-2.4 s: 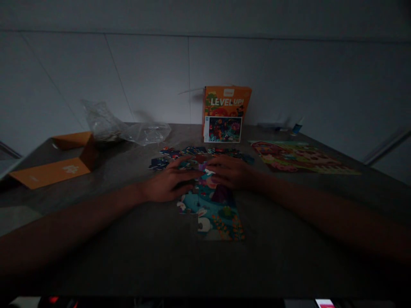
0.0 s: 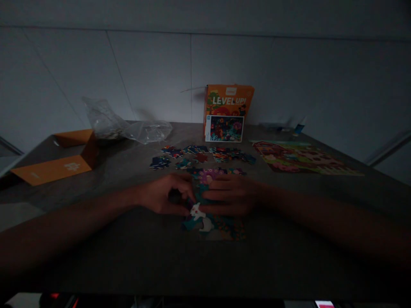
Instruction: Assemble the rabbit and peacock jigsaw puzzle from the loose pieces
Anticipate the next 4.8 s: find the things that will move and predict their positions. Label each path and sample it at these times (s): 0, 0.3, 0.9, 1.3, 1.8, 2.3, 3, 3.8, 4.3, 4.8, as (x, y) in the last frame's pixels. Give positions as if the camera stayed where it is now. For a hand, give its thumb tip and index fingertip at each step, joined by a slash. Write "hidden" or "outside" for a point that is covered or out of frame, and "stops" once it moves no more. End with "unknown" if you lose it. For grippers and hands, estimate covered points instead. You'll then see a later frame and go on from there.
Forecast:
rabbit head puzzle piece: (193, 213) (193, 213) (191, 219) (190, 226) (190, 226) (189, 226) (185, 229) stops
assembled rabbit and peacock puzzle section: (216, 217) (216, 217) (216, 217) (216, 217) (216, 217) (216, 217) (216, 217) (209, 209) stops
left hand: (190, 214)/(194, 207) (190, 211)/(195, 206) (191, 210)/(194, 211) (189, 219)/(195, 216) (185, 222)/(191, 217) (187, 221)/(189, 219) (193, 189)/(199, 179) (192, 185)/(196, 176) (191, 185)/(196, 176) (202, 162)/(205, 151)
right hand: (212, 209)/(202, 210) (211, 208)/(201, 207) (211, 208)/(198, 210) (210, 212)/(199, 216) (210, 212)/(199, 216) (211, 209)/(198, 213) (220, 169)/(211, 169) (221, 162)/(223, 151) (221, 161)/(221, 154) (219, 162)/(219, 156)

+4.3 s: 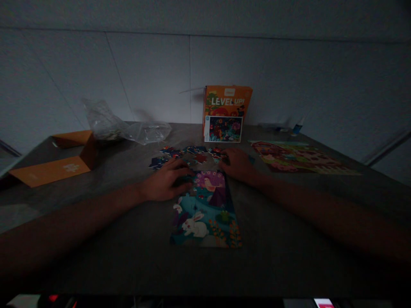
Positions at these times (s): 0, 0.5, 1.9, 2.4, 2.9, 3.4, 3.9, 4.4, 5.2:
left hand: (191, 185)/(195, 177) (201, 162)/(204, 152) (189, 156)/(188, 147) (196, 161)/(205, 150) unknown

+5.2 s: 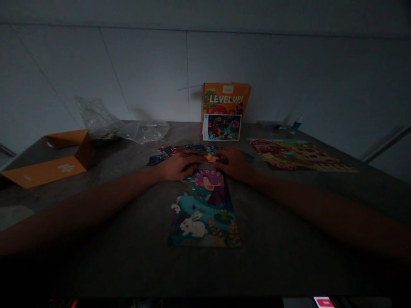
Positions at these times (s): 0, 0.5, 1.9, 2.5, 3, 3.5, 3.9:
orange patterned puzzle piece: (209, 157) (201, 153) hidden (208, 152) (195, 152) stops
left hand: (196, 166)/(209, 162) (192, 161)/(203, 157) (189, 151)/(190, 150) (196, 166)/(209, 154) unknown
right hand: (214, 162)/(213, 158) (217, 160)/(213, 153) (221, 153)/(216, 154) (213, 160)/(208, 161) (226, 157)/(228, 146) (222, 159)/(223, 156) (222, 159)/(223, 149)

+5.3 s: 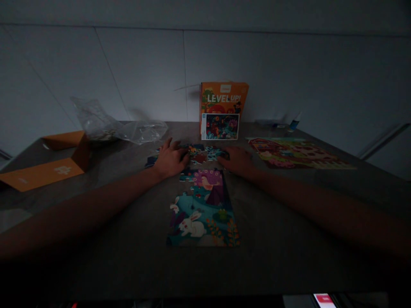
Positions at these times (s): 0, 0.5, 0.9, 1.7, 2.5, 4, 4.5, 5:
right hand: (219, 157)/(222, 152) (216, 159)/(217, 153) (220, 149)/(217, 153) (212, 160)/(209, 160) (212, 165)/(204, 167) (212, 162)/(205, 157) stops

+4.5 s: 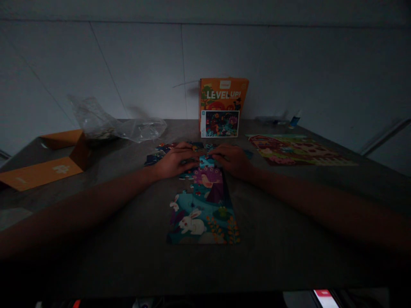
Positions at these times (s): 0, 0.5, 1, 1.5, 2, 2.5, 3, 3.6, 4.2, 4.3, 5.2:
light blue puzzle piece: (206, 163) (206, 162) (205, 162) (202, 163) (200, 161) (202, 161) (200, 158) (200, 158) (198, 157) (198, 157) (197, 150)
left hand: (199, 166)/(203, 157) (199, 166)/(204, 158) (198, 162)/(203, 157) (198, 163)/(202, 158) (197, 159)/(196, 155) (198, 164)/(198, 163) (194, 158)/(197, 149) (195, 159)/(199, 156) (195, 156)/(199, 153) (195, 156)/(200, 153) (197, 155)/(190, 150)
right hand: (213, 156)/(207, 156) (212, 157)/(207, 156) (211, 158)/(205, 156) (211, 161)/(202, 159) stops

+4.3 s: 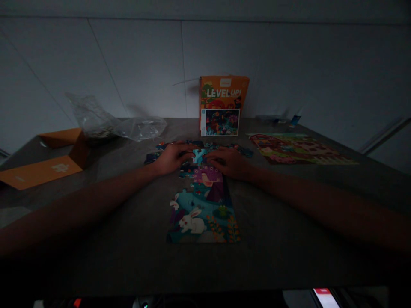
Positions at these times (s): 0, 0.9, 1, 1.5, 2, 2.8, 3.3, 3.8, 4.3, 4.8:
light blue puzzle piece: (198, 156) (197, 149) (199, 150) (196, 160) (191, 170) (189, 171) (188, 172) (186, 173) (186, 179) (186, 180)
left hand: (195, 155)/(200, 152) (197, 154)/(190, 149) (197, 154)/(190, 151) (198, 156)/(185, 165) (188, 172)/(186, 178) (185, 172)/(185, 165) (186, 170)/(181, 168) (187, 167)/(180, 169) (187, 173)/(180, 176) (187, 174)/(180, 177)
right hand: (209, 162)/(203, 159) (211, 162)/(207, 158) (210, 164)/(205, 160) (210, 164)/(201, 161) (209, 173)/(196, 169) stops

